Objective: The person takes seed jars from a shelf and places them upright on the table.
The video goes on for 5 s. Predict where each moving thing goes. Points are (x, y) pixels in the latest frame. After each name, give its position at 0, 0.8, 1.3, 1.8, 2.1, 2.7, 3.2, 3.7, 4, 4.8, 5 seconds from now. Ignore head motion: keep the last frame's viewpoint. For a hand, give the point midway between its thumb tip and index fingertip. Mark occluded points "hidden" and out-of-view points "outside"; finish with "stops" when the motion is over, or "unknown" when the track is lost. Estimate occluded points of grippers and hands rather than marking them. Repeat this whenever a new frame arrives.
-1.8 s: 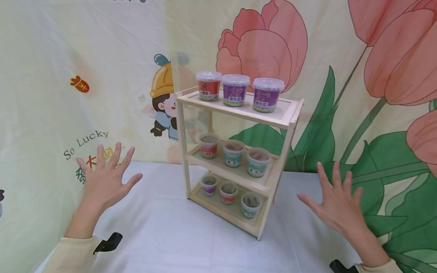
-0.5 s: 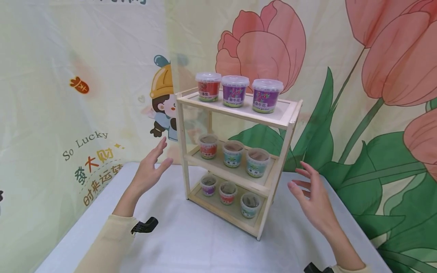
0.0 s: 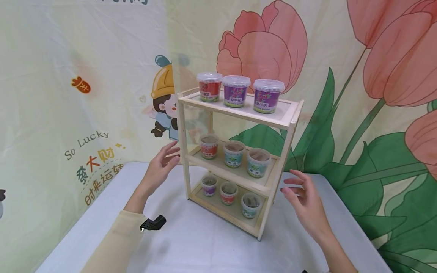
three-tier wooden shelf: (234, 162) (234, 162) (234, 161) (234, 159) (233, 158) (232, 155) stops
purple-label seed jar: (268, 96) (268, 96) (268, 96) (268, 94) (266, 93) (263, 90) (260, 89) stops
right hand: (285, 180) (274, 187) (273, 188) (275, 184) (276, 179) (276, 170) (275, 164) stops

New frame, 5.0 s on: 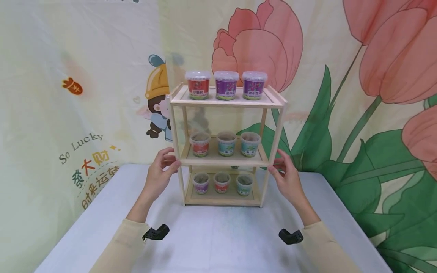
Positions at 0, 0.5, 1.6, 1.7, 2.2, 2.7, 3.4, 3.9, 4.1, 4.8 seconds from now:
red-label seed jar: (198, 85) (198, 86) (198, 86) (198, 86) (197, 85) (192, 86) (190, 84) (206, 89) (209, 95) (208, 143)
right hand: (271, 158) (283, 142) (207, 82) (205, 82) (196, 80) (189, 81) (186, 81) (201, 87) (205, 96) (206, 145)

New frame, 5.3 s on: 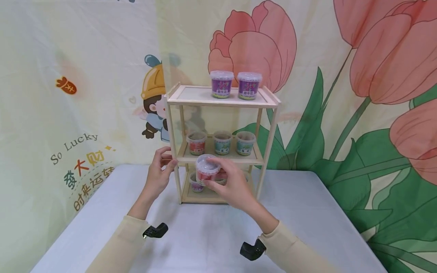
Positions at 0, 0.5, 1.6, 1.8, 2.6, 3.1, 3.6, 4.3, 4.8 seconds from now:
red-label seed jar: (208, 170) (201, 186) (187, 208) stops
right hand: (203, 172) (197, 189) (181, 211) (181, 211) (185, 213) (200, 183) (225, 109) (225, 83) (219, 81)

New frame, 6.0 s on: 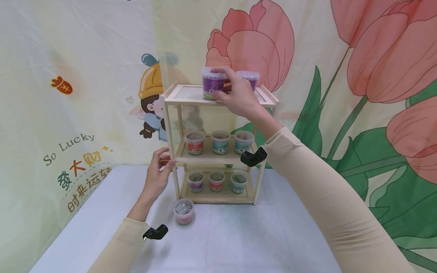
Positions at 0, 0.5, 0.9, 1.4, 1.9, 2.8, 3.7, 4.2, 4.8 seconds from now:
purple-label seed jar: (214, 83) (214, 93) (219, 123) (215, 157) (210, 185) (208, 204) (206, 210) stops
right hand: (211, 81) (212, 95) (217, 126) (211, 161) (207, 190) (204, 207) (205, 214) (212, 202) (239, 144)

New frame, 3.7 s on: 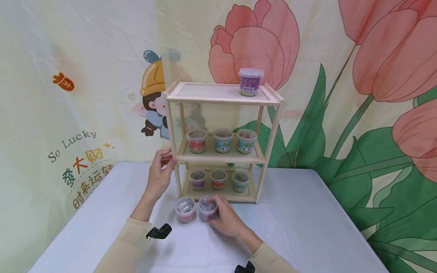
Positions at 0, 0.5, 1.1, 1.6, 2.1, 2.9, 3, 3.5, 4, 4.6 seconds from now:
purple-label seed jar: (250, 82) (250, 82) (250, 82) (250, 82) (250, 82) (249, 82) (250, 82) (249, 81) (253, 80) (259, 102)
right hand: (207, 213) (214, 201) (242, 143) (259, 86) (253, 69) (244, 78) (244, 78) (244, 76) (250, 77) (256, 101)

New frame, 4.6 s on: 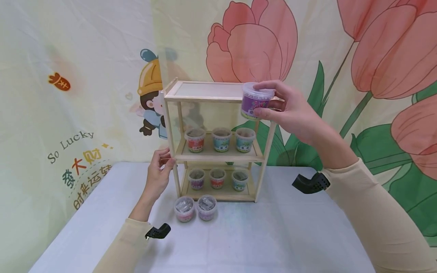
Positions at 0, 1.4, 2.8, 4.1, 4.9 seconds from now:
purple-label seed jar: (257, 101) (240, 179) (228, 206) stops
right hand: (254, 99) (237, 183) (224, 210) (228, 207) (212, 158)

